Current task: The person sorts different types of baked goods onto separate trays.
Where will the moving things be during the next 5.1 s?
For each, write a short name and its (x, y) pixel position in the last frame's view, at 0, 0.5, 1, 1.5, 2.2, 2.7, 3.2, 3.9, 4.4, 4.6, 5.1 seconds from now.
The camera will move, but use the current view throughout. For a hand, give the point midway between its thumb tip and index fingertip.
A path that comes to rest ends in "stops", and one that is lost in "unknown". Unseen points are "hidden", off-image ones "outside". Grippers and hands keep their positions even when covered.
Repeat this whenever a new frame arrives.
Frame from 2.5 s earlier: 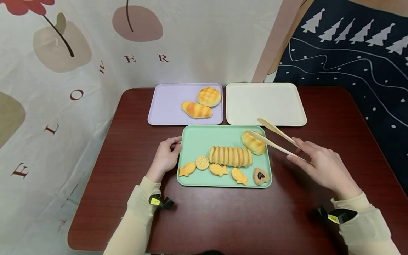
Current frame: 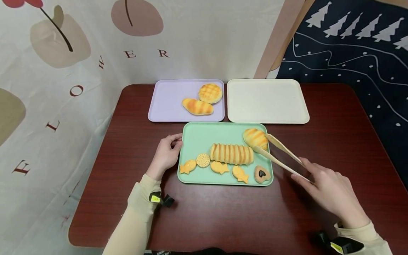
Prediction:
cream plastic tongs: (286, 158) (283, 157) (283, 156) (285, 156) (284, 150) (281, 144) (276, 136) (264, 124) (257, 118) (252, 115) (240, 112)
small plump croissant: (256, 140) (254, 138) (254, 138) (255, 137) (254, 131) (249, 125) (244, 117) (233, 108) (226, 103) (222, 101) (211, 98)
right hand: (291, 167) (286, 168) (286, 168) (288, 167) (289, 161) (285, 154) (281, 145) (270, 133) (263, 127) (259, 124) (247, 120)

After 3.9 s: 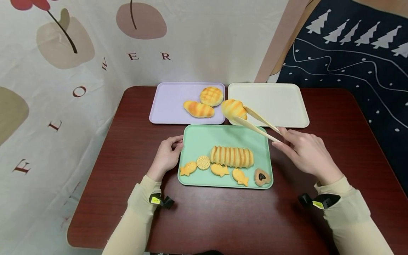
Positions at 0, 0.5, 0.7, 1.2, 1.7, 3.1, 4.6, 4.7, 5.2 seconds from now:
cream plastic tongs: (265, 127) (257, 121) (253, 118) (241, 115) (229, 113) (201, 111) (195, 115) stops
small plump croissant: (234, 110) (226, 106) (223, 104) (213, 101) (200, 100) (177, 104) (173, 112) stops
right hand: (271, 136) (263, 130) (259, 127) (248, 123) (235, 121) (206, 116) (201, 123) stops

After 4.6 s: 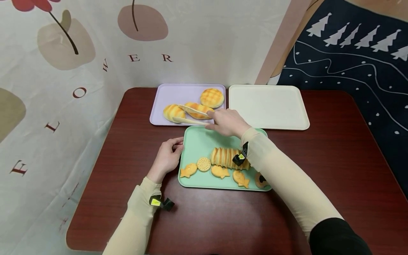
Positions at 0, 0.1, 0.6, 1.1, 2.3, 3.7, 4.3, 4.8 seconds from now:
cream plastic tongs: (196, 116) (196, 116) (197, 116) (196, 117) (253, 125) (275, 160) (276, 163) (275, 164)
right hand: (201, 124) (201, 124) (203, 124) (202, 122) (262, 131) (283, 166) stops

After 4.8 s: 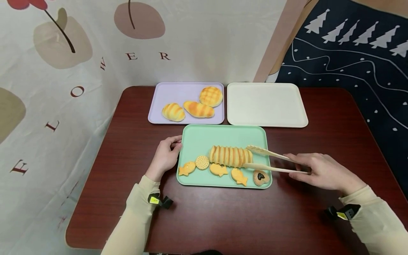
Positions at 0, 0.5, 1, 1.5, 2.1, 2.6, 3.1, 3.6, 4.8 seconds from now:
cream plastic tongs: (273, 161) (273, 162) (272, 163) (273, 162) (274, 160) (276, 156) (275, 151) (271, 142) (250, 122)
long ridged bread roll: (231, 157) (231, 157) (231, 156) (232, 155) (233, 152) (235, 147) (233, 141) (229, 132) (208, 112)
right hand: (281, 166) (279, 165) (279, 167) (280, 167) (284, 166) (286, 163) (286, 158) (280, 149) (258, 129)

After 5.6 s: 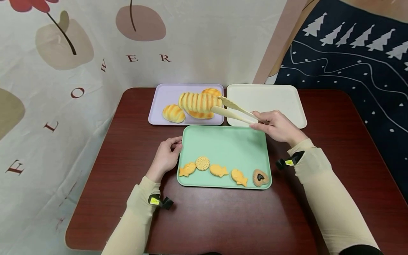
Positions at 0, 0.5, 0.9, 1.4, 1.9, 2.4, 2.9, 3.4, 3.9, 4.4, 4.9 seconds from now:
cream plastic tongs: (237, 113) (229, 106) (225, 103) (219, 100) (213, 97) (209, 97) (207, 100) (207, 99) (209, 97) (213, 96) (219, 98)
long ridged bread roll: (200, 103) (193, 95) (189, 93) (185, 92) (182, 91) stops
right hand: (244, 119) (235, 113) (230, 110) (223, 105) (216, 103) (212, 103) (210, 103) (210, 102) (212, 100) (215, 102) (221, 102)

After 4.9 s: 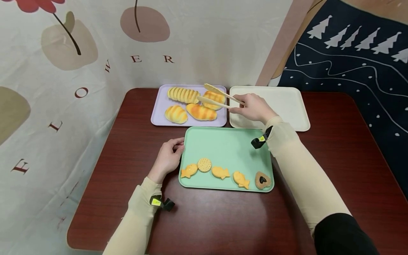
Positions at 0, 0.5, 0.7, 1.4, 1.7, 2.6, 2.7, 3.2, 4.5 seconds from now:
cream plastic tongs: (222, 99) (234, 109) (238, 115) (238, 148) (234, 161) (230, 166) (232, 167) (243, 174) (245, 172)
right hand: (225, 104) (238, 113) (243, 121) (244, 153) (240, 165) (238, 171) (240, 172) (252, 181) (253, 180)

